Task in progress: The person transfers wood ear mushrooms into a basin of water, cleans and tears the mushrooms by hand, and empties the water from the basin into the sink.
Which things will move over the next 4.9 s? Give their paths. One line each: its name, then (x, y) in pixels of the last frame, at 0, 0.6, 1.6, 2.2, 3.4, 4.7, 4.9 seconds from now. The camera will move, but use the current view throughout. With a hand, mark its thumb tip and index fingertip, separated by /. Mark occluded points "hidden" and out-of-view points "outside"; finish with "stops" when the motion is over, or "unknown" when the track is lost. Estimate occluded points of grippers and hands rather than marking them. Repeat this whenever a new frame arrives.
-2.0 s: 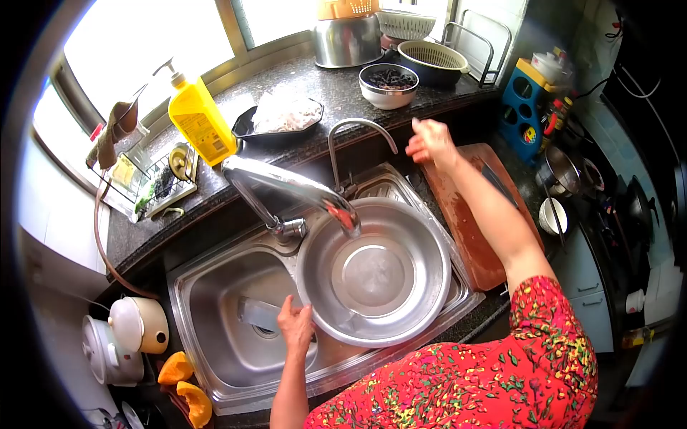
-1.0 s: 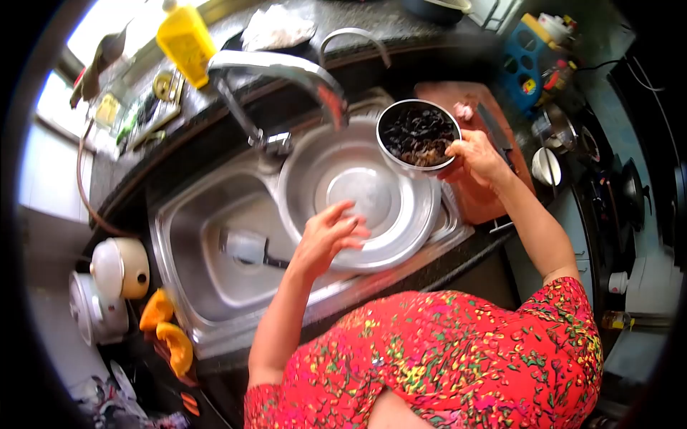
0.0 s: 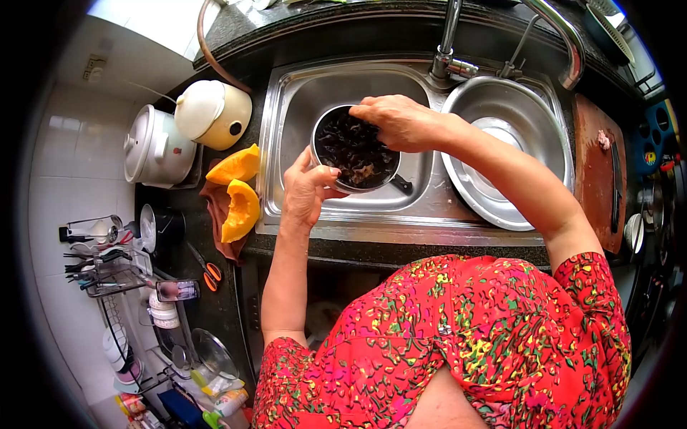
small steel bowl with white outside: (355, 149) (338, 137) (322, 125) (314, 122) (312, 134) (318, 154) (320, 156)
dark wood ear mushrooms: (354, 150) (340, 139) (340, 124) (335, 127) (333, 134) (342, 145) (343, 148)
left hand: (333, 170)/(333, 146) (314, 152)/(316, 137) (315, 132)/(294, 112) (301, 133)/(288, 122) (297, 147)/(282, 138) (305, 160)/(293, 150) (305, 164)/(293, 153)
right hand: (382, 129)/(355, 112) (360, 120)/(342, 110) (356, 111)/(338, 97) (341, 112)/(323, 88) (340, 119)/(321, 102) (352, 127)/(326, 117) (354, 130)/(331, 120)

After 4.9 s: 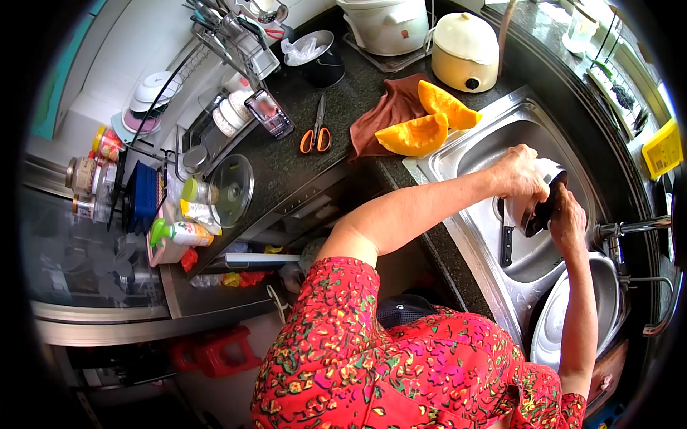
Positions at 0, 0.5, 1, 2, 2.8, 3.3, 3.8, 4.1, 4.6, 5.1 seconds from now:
small steel bowl with white outside: (539, 197) (531, 211) (523, 226) (576, 278) (603, 309) (594, 284) (587, 275) (582, 270) (593, 287) (588, 318)
dark wood ear mushrooms: (545, 208) (541, 217) (531, 225) (577, 284) (552, 336) (546, 326) stops
left hand: (540, 195)/(532, 173) (533, 206)/(527, 191) (518, 218)/(517, 211) (576, 275)/(578, 258) (590, 331)/(600, 312) (587, 283)/(591, 255) (575, 268)/(581, 253) (570, 265)/(575, 251) (587, 285)/(586, 264) (577, 305)/(587, 298)
right hand: (561, 209)/(558, 185) (556, 210)/(555, 194) (554, 230)/(551, 211) (571, 281)/(584, 260) (577, 327)/(583, 326) (598, 340)/(597, 334) (618, 254)/(616, 250) (624, 265)/(619, 264) (603, 303)/(603, 291) (572, 319)/(570, 318)

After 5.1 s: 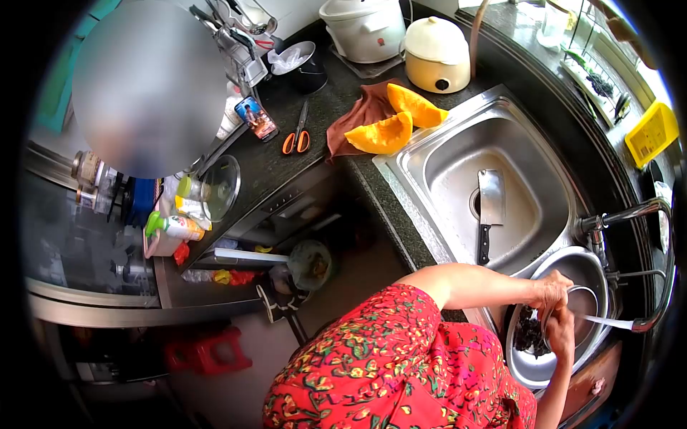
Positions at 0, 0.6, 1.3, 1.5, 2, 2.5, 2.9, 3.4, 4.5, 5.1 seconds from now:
small steel bowl with white outside: (569, 314) (563, 320) (565, 330) (561, 339) (548, 335) (553, 312) (568, 289) (576, 286) (576, 288) (575, 265)
left hand: (557, 301)/(569, 294) (561, 312)/(565, 317) (573, 314)/(566, 306) (572, 316)/(566, 306) (538, 274)/(553, 259) (408, 182)/(410, 171) (255, 140)/(247, 149) (258, 126)/(247, 134) (395, 178)/(389, 187) (431, 227)/(425, 233)
right hand: (550, 315)/(548, 314) (579, 316)/(583, 333) (600, 321)/(593, 311) (595, 334)/(592, 323) (580, 331)/(570, 333) (590, 306)/(586, 298) (595, 283)/(589, 276) (601, 279)/(594, 275) (600, 279)/(593, 273) (600, 262)/(592, 256)

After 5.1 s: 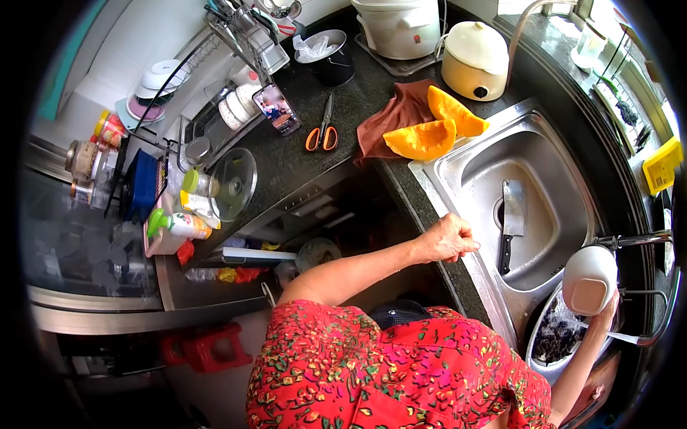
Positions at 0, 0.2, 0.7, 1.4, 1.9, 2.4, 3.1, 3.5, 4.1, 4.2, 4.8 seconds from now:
small steel bowl with white outside: (589, 281) (590, 282) (589, 280) (578, 284) (564, 281) (560, 281) (536, 241) (529, 193) (514, 199) (501, 185) (389, 84)
left hand: (477, 245)/(470, 251) (476, 252)/(469, 257) (476, 260)/(469, 264) (519, 267)/(513, 263) (531, 254)/(523, 261) (535, 241)/(525, 259) (508, 235)/(513, 221) (517, 198)/(522, 193) (491, 211)/(499, 197) (475, 200)/(483, 186) (383, 91)/(384, 88)
right hand: (611, 280)/(604, 274) (612, 279)/(605, 272) (615, 280)/(609, 274) (609, 273)/(605, 269) (590, 269)/(589, 260) (596, 272)/(594, 272) (577, 275)/(584, 263) (575, 301)/(584, 289) (567, 302)/(584, 299) (558, 304)/(574, 296) (560, 324)/(572, 315)

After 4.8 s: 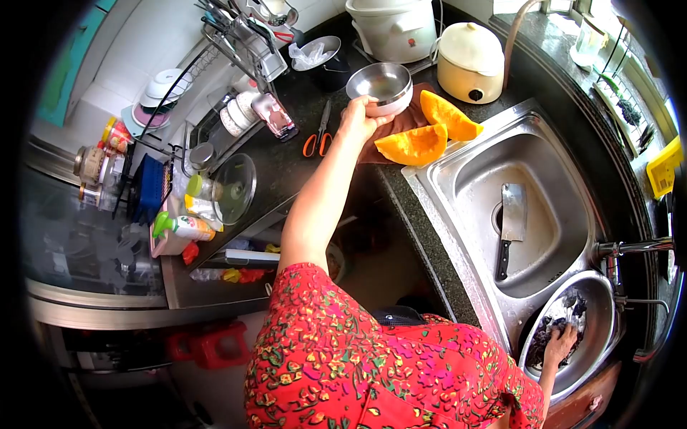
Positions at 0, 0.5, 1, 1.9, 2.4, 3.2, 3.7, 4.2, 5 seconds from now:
dark wood ear mushrooms: (553, 338) (556, 337) (555, 337) (554, 341) (547, 352) (546, 351) stops
left hand: (373, 98)/(376, 94) (375, 99)/(374, 99) (367, 102)/(358, 101) (552, 325)/(549, 317) (570, 343)/(566, 343) (564, 336)/(565, 335) (560, 336)/(564, 332) (568, 333)/(563, 336) (557, 338)/(560, 337)
right hand: (558, 332)/(571, 323) (584, 315)/(588, 316) (574, 319)/(577, 313) (590, 314)/(584, 318) (575, 333)/(573, 334) (571, 338)/(570, 338) (566, 335)/(566, 334) (566, 336)/(563, 338) (562, 339)/(560, 336)

